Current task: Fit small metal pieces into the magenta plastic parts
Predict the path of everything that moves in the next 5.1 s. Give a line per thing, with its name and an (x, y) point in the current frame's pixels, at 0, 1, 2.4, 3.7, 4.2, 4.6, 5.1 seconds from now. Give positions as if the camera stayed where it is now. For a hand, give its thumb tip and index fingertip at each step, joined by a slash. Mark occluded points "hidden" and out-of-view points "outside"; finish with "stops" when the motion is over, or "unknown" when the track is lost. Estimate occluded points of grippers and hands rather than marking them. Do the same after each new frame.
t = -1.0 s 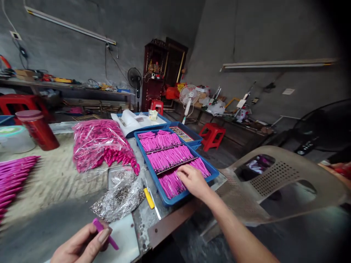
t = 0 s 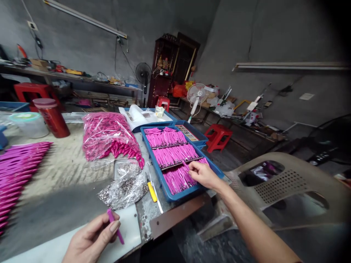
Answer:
magenta plastic handle half: (116, 226) (131, 235) (126, 228) (111, 199) (111, 199) (111, 215) (115, 226)
magenta plastic handle half with metal tip: (187, 167) (136, 232) (128, 229) (113, 197) (113, 196) (113, 214) (117, 225)
left hand: (123, 226)/(121, 231) (134, 225)/(137, 232) (130, 215)/(129, 225) (113, 203)/(115, 214) (112, 203)/(113, 216) (116, 204)/(113, 216) (122, 216)/(111, 232)
right hand: (191, 172)/(190, 174) (132, 231)/(137, 237) (124, 225)/(133, 226) (111, 198)/(108, 203) (110, 198)/(108, 202) (114, 196)/(113, 199) (123, 197)/(128, 206)

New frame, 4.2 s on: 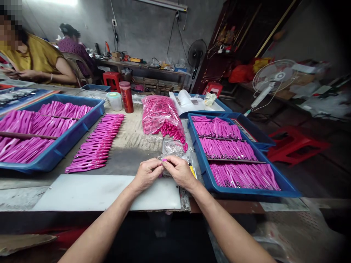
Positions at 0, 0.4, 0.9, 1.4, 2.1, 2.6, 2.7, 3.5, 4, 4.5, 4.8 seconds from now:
magenta plastic handle half: (163, 163) (164, 174) (166, 182) (167, 187) (166, 171) (164, 169) (164, 168) (163, 168) (167, 175) (167, 181) (168, 184)
magenta plastic handle half with metal tip: (165, 161) (165, 174) (167, 182) (168, 187) (167, 171) (165, 169) (165, 169) (164, 169) (168, 176) (168, 181) (169, 184)
glossy magenta tapered cap: hidden hidden hidden hidden hidden hidden hidden (168, 146) (178, 170) (179, 178) (179, 182)
left hand: (164, 166)/(164, 175) (168, 168)/(164, 175) (172, 178)/(163, 185) (175, 181)/(171, 189) (166, 171)/(166, 172) (162, 170)/(163, 172) (162, 170)/(163, 172) (161, 170)/(164, 169) (165, 180)/(167, 175) (166, 184)/(167, 182) (166, 187)/(168, 183)
right hand: (163, 162)/(161, 164) (167, 161)/(165, 164) (174, 165)/(176, 173) (173, 172)/(177, 180) (170, 164)/(172, 172) (166, 134)/(163, 136) (165, 135)/(162, 136) (168, 147)/(165, 148) (176, 172)/(172, 172) (178, 181)/(173, 180) (178, 184)/(174, 184)

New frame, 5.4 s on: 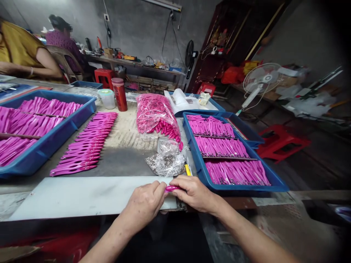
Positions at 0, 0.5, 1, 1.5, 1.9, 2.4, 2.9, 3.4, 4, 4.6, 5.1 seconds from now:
magenta plastic handle half: (167, 189) (167, 191) (166, 189) (166, 189) (166, 189) (160, 183) stops
glossy magenta tapered cap: (172, 188) (171, 190) (170, 188) (171, 188) (170, 188) (166, 181) (166, 182) (166, 181) (165, 181) (163, 183) (163, 184)
left hand: (164, 192)/(164, 195) (164, 194)/(164, 197) (165, 191)/(165, 190) (165, 192)/(166, 191) (164, 191)/(164, 192) (158, 185)/(158, 185) (158, 185)/(158, 186) (157, 185)/(157, 186) (157, 184)/(157, 186) (158, 185)/(157, 189) (158, 186)/(157, 190)
right hand: (171, 191)/(168, 190) (170, 192)/(166, 193) (171, 189)/(167, 189) (172, 190)/(168, 190) (170, 190)/(166, 189) (174, 168)/(170, 168) (170, 162)/(170, 165) (168, 162)/(169, 163) (170, 161)/(171, 166) (166, 180)/(169, 186) (165, 181)/(169, 187)

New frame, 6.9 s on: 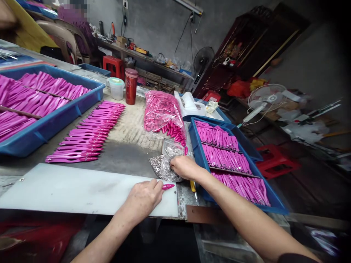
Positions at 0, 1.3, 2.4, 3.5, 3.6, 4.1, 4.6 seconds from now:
small metal piece: hidden (176, 181) (174, 183) (174, 183) (175, 183) (174, 184) (167, 184)
right hand: (173, 166)/(173, 169) (178, 180)/(180, 188) (177, 187)/(173, 191) (177, 186)/(176, 192) (177, 186)/(175, 191) (176, 185)/(177, 193) (169, 184)/(170, 192)

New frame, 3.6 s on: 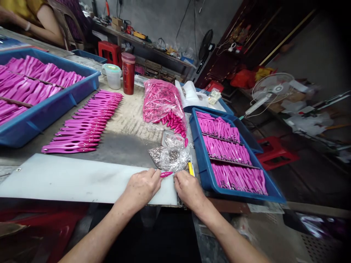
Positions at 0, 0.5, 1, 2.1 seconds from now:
small metal piece: (174, 173) (173, 174) (167, 175) hidden
right hand: (177, 176)/(175, 181) (175, 176)/(176, 183) (168, 175)/(169, 182) (167, 173)/(167, 178)

